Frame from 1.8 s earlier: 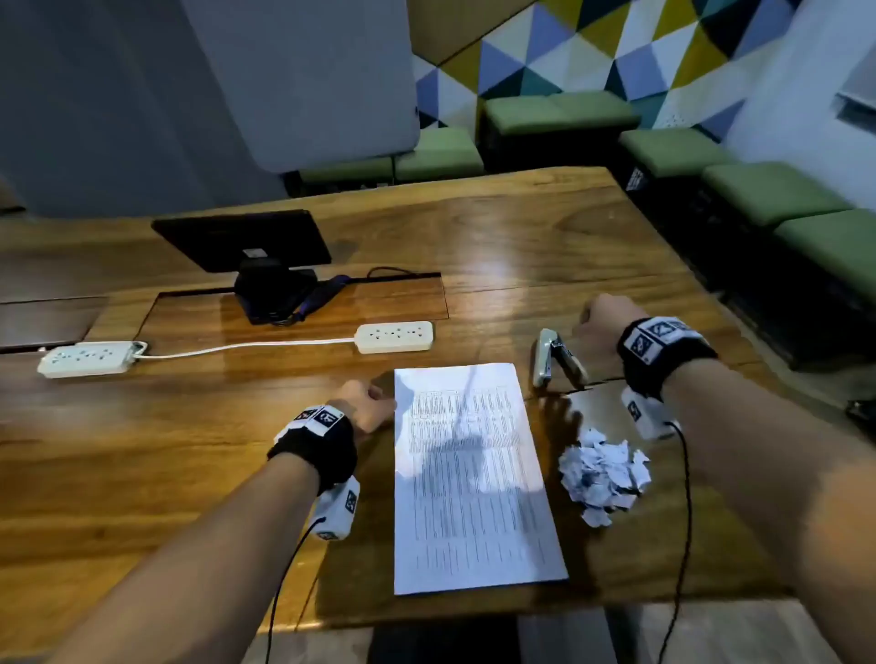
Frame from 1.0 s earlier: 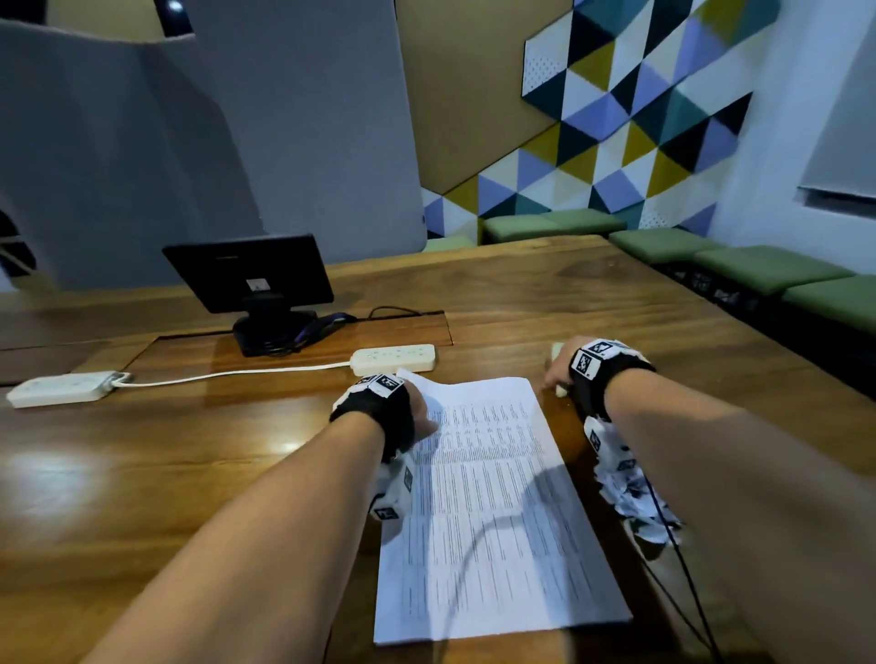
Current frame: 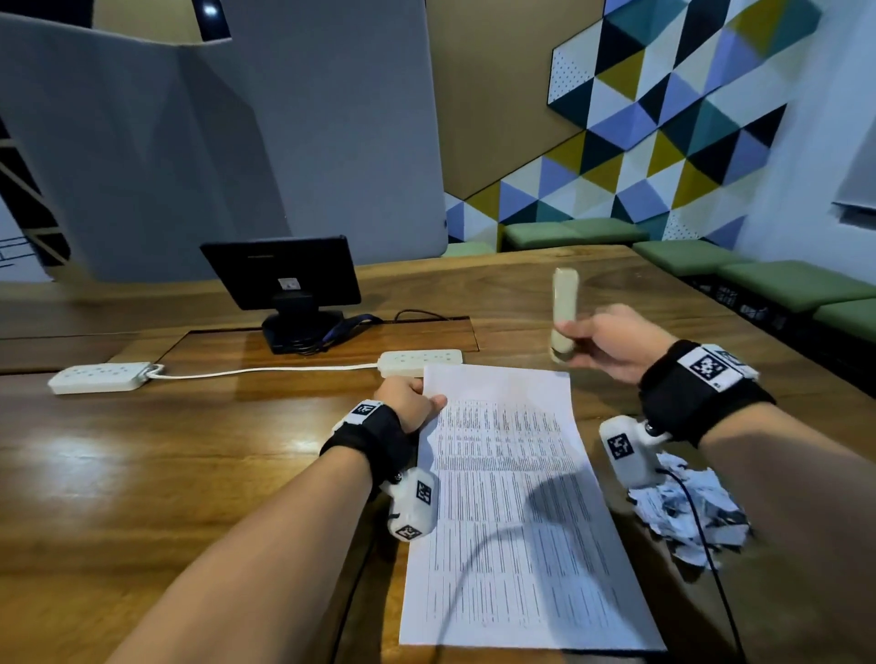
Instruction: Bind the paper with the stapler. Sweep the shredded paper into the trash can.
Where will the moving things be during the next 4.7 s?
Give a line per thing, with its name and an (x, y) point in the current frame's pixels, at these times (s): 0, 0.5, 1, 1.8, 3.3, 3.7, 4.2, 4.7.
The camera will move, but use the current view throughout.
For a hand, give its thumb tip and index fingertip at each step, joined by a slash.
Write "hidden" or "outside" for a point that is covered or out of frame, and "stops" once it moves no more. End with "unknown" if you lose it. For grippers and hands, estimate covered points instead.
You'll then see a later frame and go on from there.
stack of printed paper sheets: (512, 493) (509, 500) (510, 498) (509, 504) (512, 528) (535, 560) (583, 591) (592, 559)
beige stapler: (564, 315) (446, 315) (468, 325) (462, 333) (618, 388) stops
left hand: (445, 400)/(441, 403) (452, 394)/(452, 396) (452, 394)/(453, 393) (463, 386)/(451, 374) (459, 450)/(437, 436) (635, 574)/(598, 524) (668, 631)/(627, 571) (666, 631)/(627, 575)
right hand: (556, 330)/(553, 331) (451, 337)/(444, 310) (451, 356)/(454, 328) (451, 366)/(451, 337) (530, 461)/(552, 472) outside outside outside

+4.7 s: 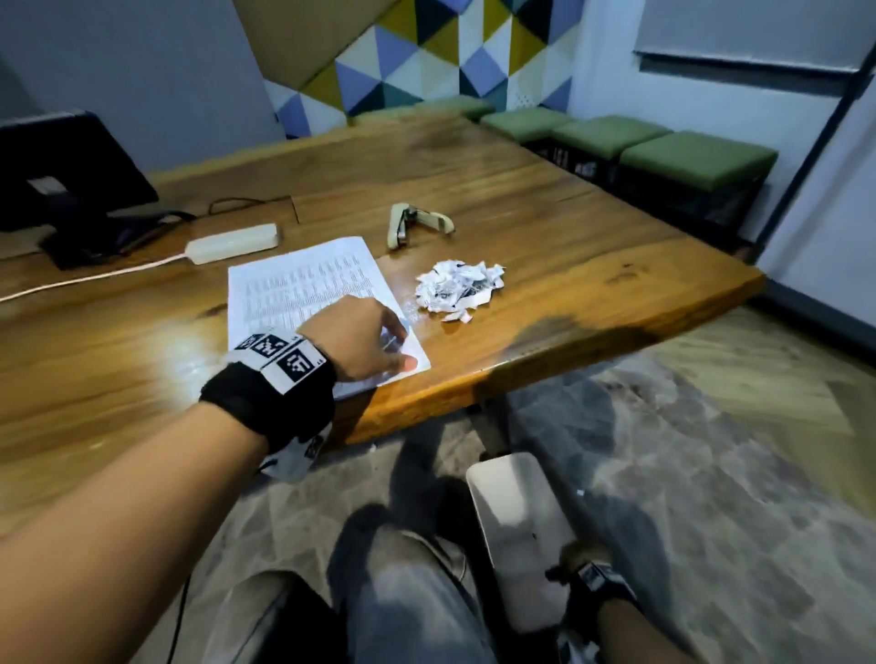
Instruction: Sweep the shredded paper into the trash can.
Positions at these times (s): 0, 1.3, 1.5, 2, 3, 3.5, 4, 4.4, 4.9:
pile of shredded paper: (458, 288) (482, 306) (474, 288) (472, 296) (461, 287) (487, 285) (483, 305) (502, 306) (525, 315)
small white trash can: (523, 537) (526, 459) (527, 460) (523, 460) (529, 488) (531, 462) (539, 460) stops
left hand: (419, 362)/(401, 343) (463, 297)/(488, 292) (488, 324)/(495, 334) (477, 336)/(473, 351) (513, 370)/(527, 364) (468, 288)/(461, 296) (467, 258)/(454, 265) (523, 250)/(518, 265) (527, 291)/(550, 295)
right hand: (532, 544)/(560, 543) (599, 454)/(585, 460) (602, 456)/(585, 459) (597, 449)/(580, 459) (604, 483)/(591, 492) (613, 450)/(599, 457) (620, 445)/(608, 451) (622, 447)/(605, 457) (621, 448)/(604, 459)

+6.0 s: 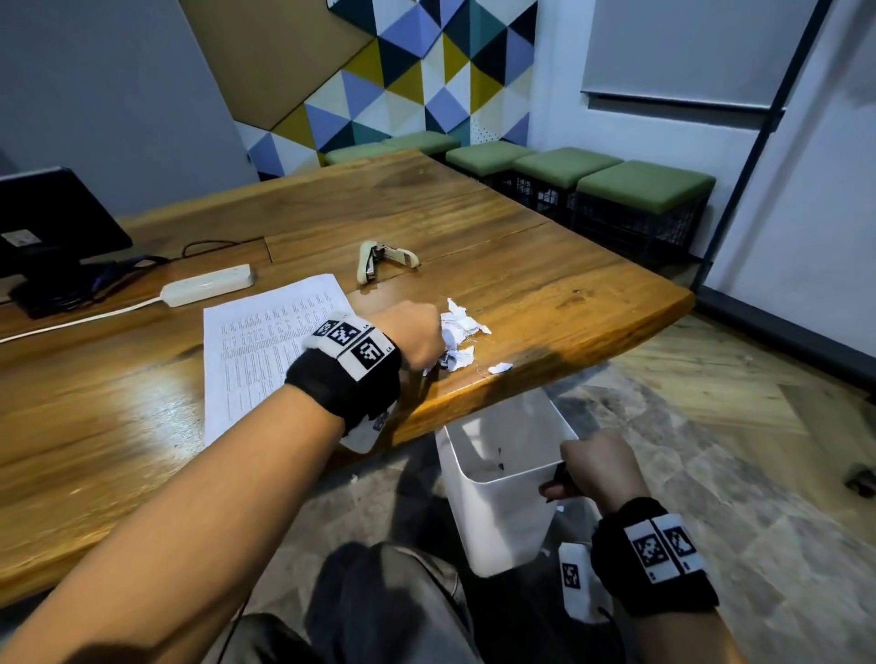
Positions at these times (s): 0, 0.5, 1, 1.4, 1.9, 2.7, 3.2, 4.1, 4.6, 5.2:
pile of shredded paper: (458, 337) (472, 343) (444, 320) (461, 342) (458, 329) (448, 316) (446, 315) (478, 359) (498, 364) hidden
left hand: (428, 341)/(425, 356) (463, 354)/(462, 365) (480, 361)/(497, 365) (444, 327)/(462, 319) (444, 368)/(443, 378) (480, 355)/(474, 363) (489, 355)/(500, 358) (460, 328)/(478, 328) (482, 339)/(509, 342) (491, 340)/(505, 333)

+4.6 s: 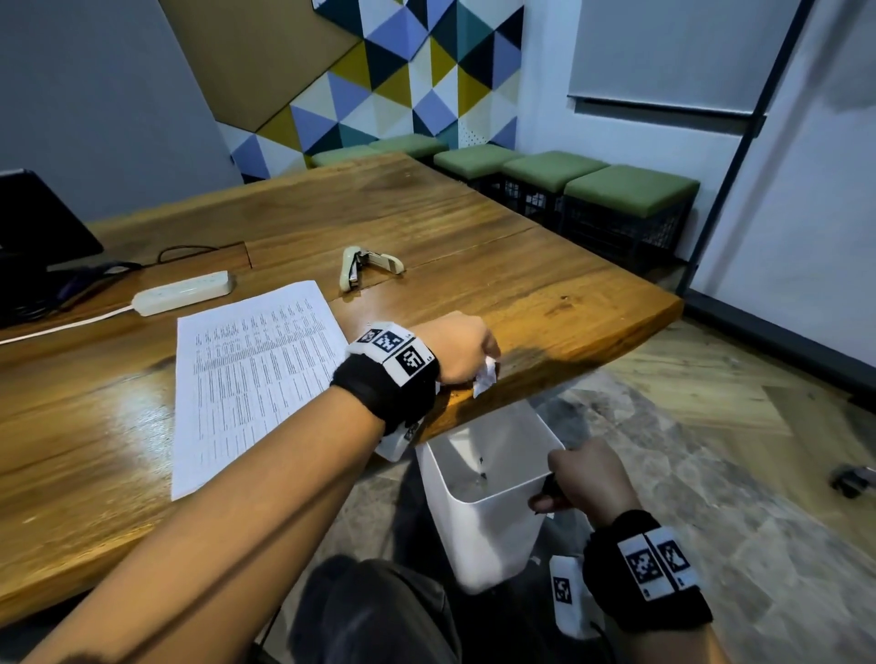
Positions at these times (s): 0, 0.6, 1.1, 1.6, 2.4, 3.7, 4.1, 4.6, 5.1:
pile of shredded paper: (485, 375) hidden hidden (456, 380) (458, 380) (458, 379) (466, 380) (475, 378) (489, 380)
left hand: (467, 350)/(496, 352) (476, 352)/(492, 343) (471, 365)/(481, 360) (395, 329)/(390, 335) (457, 330)/(468, 343) (396, 344)/(410, 341) (434, 380)/(442, 384) (442, 380)/(450, 397) (468, 381)/(484, 386)
right hand: (560, 469)/(547, 481) (559, 473)/(548, 481) (560, 474)/(548, 485) (565, 470)/(554, 481) (573, 470)/(560, 477) (573, 484)/(558, 495) (569, 489)/(556, 499) (563, 484)/(556, 493) (561, 484)/(551, 491)

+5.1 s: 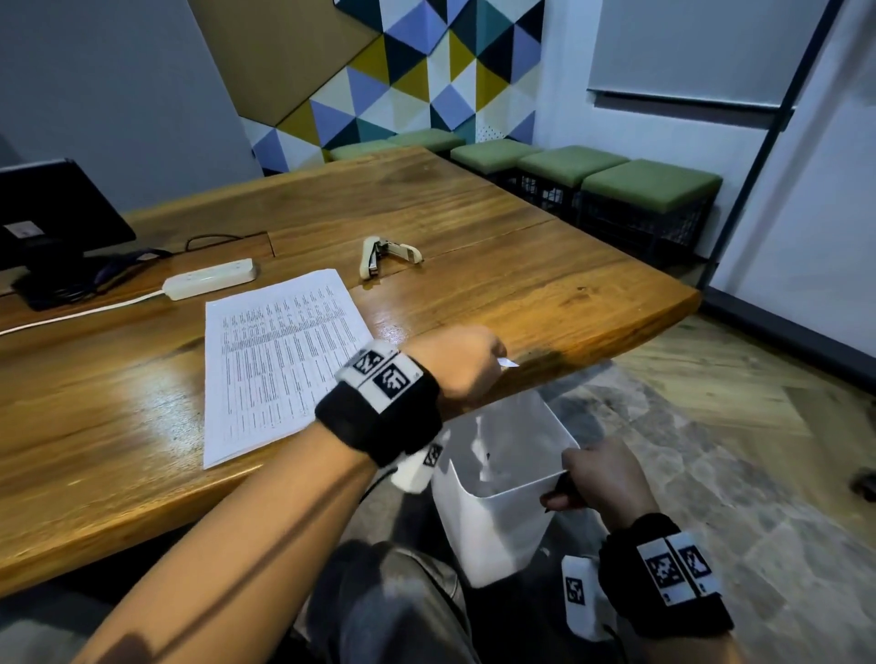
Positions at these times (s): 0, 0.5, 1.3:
left hand: (486, 364)/(501, 370) (507, 357)/(507, 361) (479, 405)/(476, 383)

